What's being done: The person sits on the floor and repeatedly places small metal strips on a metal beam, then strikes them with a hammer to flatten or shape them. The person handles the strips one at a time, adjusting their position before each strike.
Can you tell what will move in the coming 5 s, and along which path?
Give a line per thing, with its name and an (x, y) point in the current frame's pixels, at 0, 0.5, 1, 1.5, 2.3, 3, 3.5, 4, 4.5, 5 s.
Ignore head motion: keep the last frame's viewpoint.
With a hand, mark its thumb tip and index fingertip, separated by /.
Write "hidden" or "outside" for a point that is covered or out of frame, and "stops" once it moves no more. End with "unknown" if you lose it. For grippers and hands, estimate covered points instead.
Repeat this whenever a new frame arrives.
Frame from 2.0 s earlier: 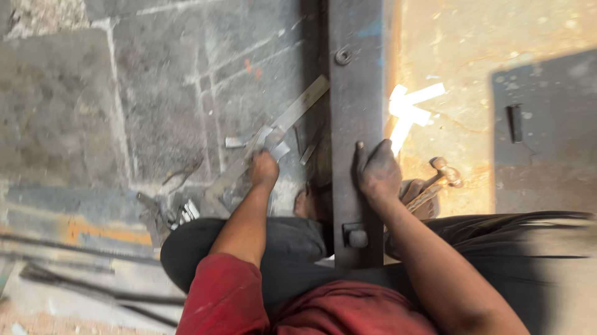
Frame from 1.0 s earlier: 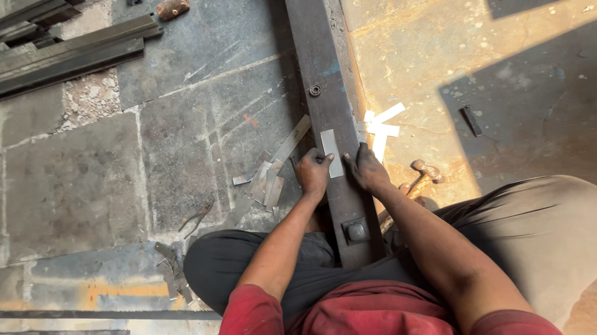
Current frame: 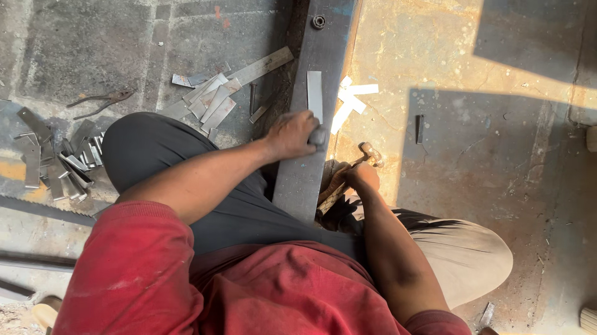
ball-peen hammer with wooden handle: (351, 171) (380, 140) (346, 108) (444, 114) (382, 121) (377, 126) (354, 161) stops
dark square-based metal flatter block: (316, 136) (315, 75) (316, 78) (316, 81) (322, 107) (314, 116) (313, 149) (315, 161) stops
small silver metal strip: (314, 96) (314, 96) (314, 96) (314, 96) (314, 96) (314, 96) (314, 96) (350, 87) (365, 74) hidden
small silver metal strip with a brown side: (218, 114) (218, 114) (218, 114) (218, 114) (218, 114) (218, 114) (218, 114) (218, 114) (238, 112) (282, 81)
left hand: (317, 151)/(313, 129) (316, 85)/(313, 58) unknown
right hand: (348, 174)/(355, 174) (372, 148)/(389, 126) (354, 126)/(363, 113) (381, 117)/(387, 113) (362, 144)/(367, 149) (362, 153)/(366, 152) (345, 129)/(354, 114) (329, 111)/(343, 96) (326, 105)/(357, 90) (327, 113)/(361, 97)

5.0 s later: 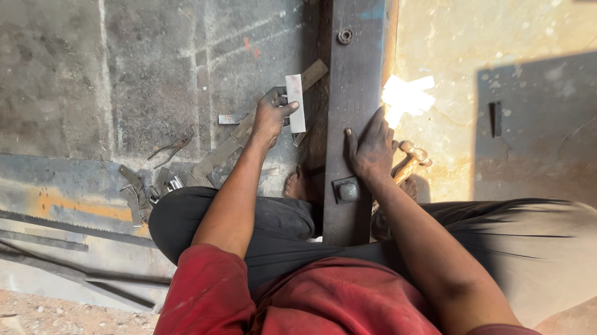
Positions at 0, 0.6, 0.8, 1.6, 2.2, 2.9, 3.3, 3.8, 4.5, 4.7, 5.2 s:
ball-peen hammer with wooden handle: (404, 171) (404, 171) (404, 171) (391, 177) (486, 113) (590, 182) (439, 130) (402, 147) (422, 158) (424, 178) hidden
dark square-based metal flatter block: (346, 191) (346, 191) (346, 191) (345, 109) (346, 100) (345, 111) (347, 113) (351, 127) (362, 139) (365, 171) (342, 198)
small silver metal strip with a brown side: (296, 103) (337, 112) (349, 124) stops
left hand: (296, 106)/(291, 94) (333, 111)/(324, 96) (338, 169)/(330, 147) (350, 124)/(341, 100) (355, 116)/(340, 88) (353, 128)/(341, 101) (358, 128)/(342, 104) (355, 144)/(345, 110) (366, 157)/(360, 128) (365, 185)/(368, 159) (358, 202)/(351, 177)
right hand: (347, 131)/(386, 107) (351, 135)/(348, 139) (355, 145)/(360, 136) (385, 179)/(395, 181) (425, 141)/(451, 124) (461, 159)/(477, 161) (409, 156)/(418, 149) (393, 169)/(404, 160) (403, 177)/(420, 173) (406, 170)/(426, 168) (365, 141)/(391, 135)

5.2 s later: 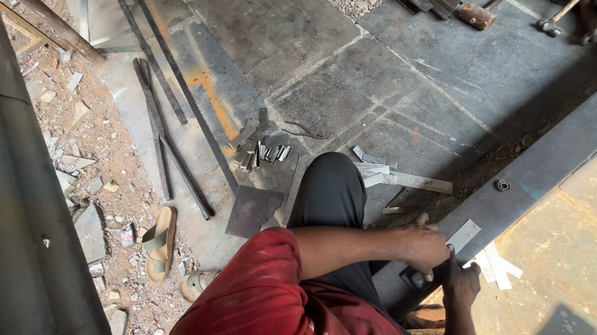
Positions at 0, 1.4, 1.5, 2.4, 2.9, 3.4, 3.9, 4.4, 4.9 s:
small silver metal strip with a brown side: (460, 239) (468, 243) (469, 244) (465, 246) (476, 231) hidden hidden hidden hidden
small rust-speckled metal strip: (371, 168) (371, 168) (371, 168) (371, 168) (370, 168) (369, 167) (369, 167) (416, 175) (454, 219)
left hand: (426, 281)/(433, 261) (441, 225)/(443, 221) (442, 226)/(444, 222) (441, 236)/(435, 208) (431, 132)/(425, 124) (380, 169)/(372, 166) (354, 168)/(348, 169) (397, 186)/(397, 183) (426, 224)/(426, 218)
right hand: (451, 252)/(467, 269) (506, 251)/(488, 253) (508, 251)/(488, 252) (506, 253)/(487, 256) (459, 250)/(443, 254) (450, 232)/(448, 248) (454, 234)/(452, 252) (460, 237)/(458, 254) (460, 253)/(460, 268)

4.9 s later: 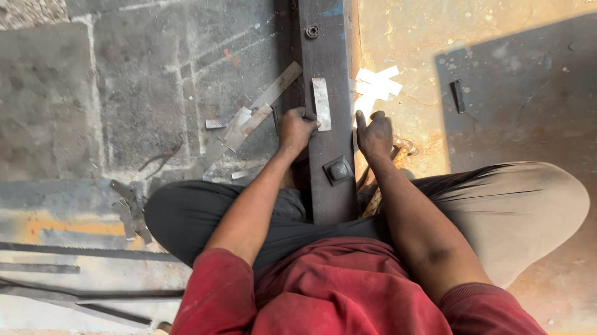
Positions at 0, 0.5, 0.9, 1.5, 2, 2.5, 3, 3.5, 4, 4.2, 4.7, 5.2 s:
ball-peen hammer with wooden handle: (390, 173) (380, 175) (388, 151) (378, 116) (334, 103) (455, 120) (416, 80) (355, 115) (339, 142) (383, 129) (371, 162) (371, 162)
dark square-based metal flatter block: (338, 170) (328, 168) (330, 155) (306, 85) (305, 84) (305, 92) (309, 102) (309, 109) (317, 114) (318, 120) (330, 171) (330, 171)
small rust-speckled metal strip: (322, 104) (302, 105) (302, 105) (302, 105) (302, 105) (302, 105) (302, 105) (302, 105) (302, 105) (302, 105) (310, 105) (315, 103)
left hand: (320, 123)/(315, 119) (333, 182)/(324, 157) (336, 167)/(328, 146) (320, 98)/(303, 73) (318, 101)/(303, 75) (319, 103)/(304, 81) (322, 115)/(308, 96) (324, 121)/(309, 95) (331, 129)/(312, 103) (327, 136)/(316, 110) (304, 115)/(320, 105) (321, 115)/(321, 112)
right hand: (360, 112)/(375, 118) (370, 164)/(375, 165) (385, 145)/(384, 149) (358, 127)/(364, 123) (356, 123)/(357, 107) (407, 102)/(422, 107) (408, 104)/(409, 109) (370, 132)/(376, 135) (374, 152)/(383, 142) (386, 150)/(392, 148) (368, 140)/(381, 134) (324, 136)/(344, 121)

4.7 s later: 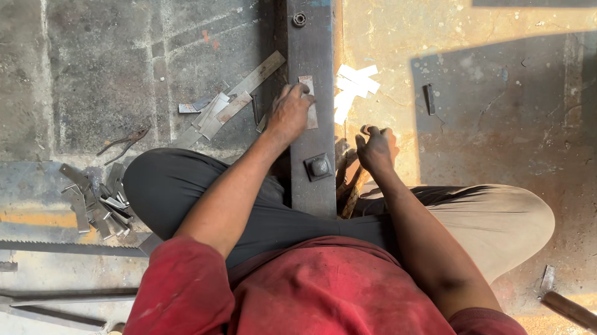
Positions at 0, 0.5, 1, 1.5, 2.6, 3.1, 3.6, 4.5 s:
small rust-speckled metal strip: (308, 102) (312, 100) (336, 96) (340, 104) (335, 111) (336, 112) (350, 84) hidden
small grey metal strip with rust tint: (229, 113) (229, 113) (229, 113) (229, 113) (229, 113) (229, 113) (229, 113) (244, 115)
left hand: (298, 114)/(314, 104) (314, 114)/(314, 111) (324, 105)/(328, 89) (317, 106)/(316, 97) (324, 123)/(316, 109) (322, 122)/(313, 112) (291, 83)/(272, 63) (241, 122)/(237, 113)
right hand: (359, 140)/(370, 135) (317, 135)/(336, 121) (340, 122)/(338, 121) (355, 102)/(357, 105) (345, 106)/(356, 110) (349, 104)/(359, 114) (376, 88)/(365, 98) (326, 104)/(341, 117)

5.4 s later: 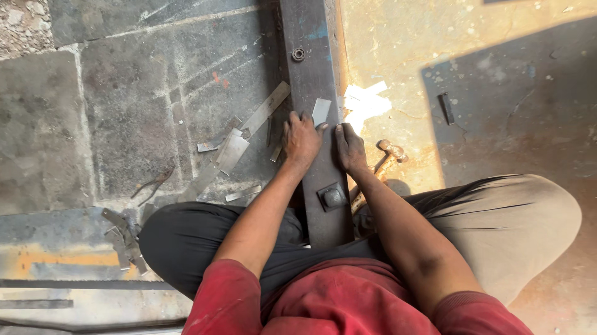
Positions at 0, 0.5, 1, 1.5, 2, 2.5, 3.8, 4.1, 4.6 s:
ball-peen hammer with wooden handle: (377, 171) (368, 182) (366, 175) (386, 139) (460, 168) (356, 133) (361, 152) (362, 180) (383, 168)
dark square-based metal flatter block: (331, 196) (331, 196) (327, 198) (307, 113) (308, 113) (301, 116) (299, 148) (299, 147) (313, 172)
small grey metal strip with rust tint: (317, 119) (294, 136) (293, 145) stops
left hand: (328, 126)/(306, 115) (317, 131)/(299, 121) (327, 208)/(338, 191) (318, 125)/(308, 103) (318, 129)/(304, 99) (314, 135)/(300, 108) (310, 158)/(292, 136) (311, 161)/(293, 138) (323, 181)/(305, 160)
right hand: (339, 125)/(340, 134) (357, 179)/(369, 169) (367, 178)/(369, 173) (382, 144)/(382, 139) (385, 158)/(396, 157) (350, 160)/(355, 158) (348, 171)/(352, 159) (352, 178)/(351, 172) (372, 172)/(371, 174)

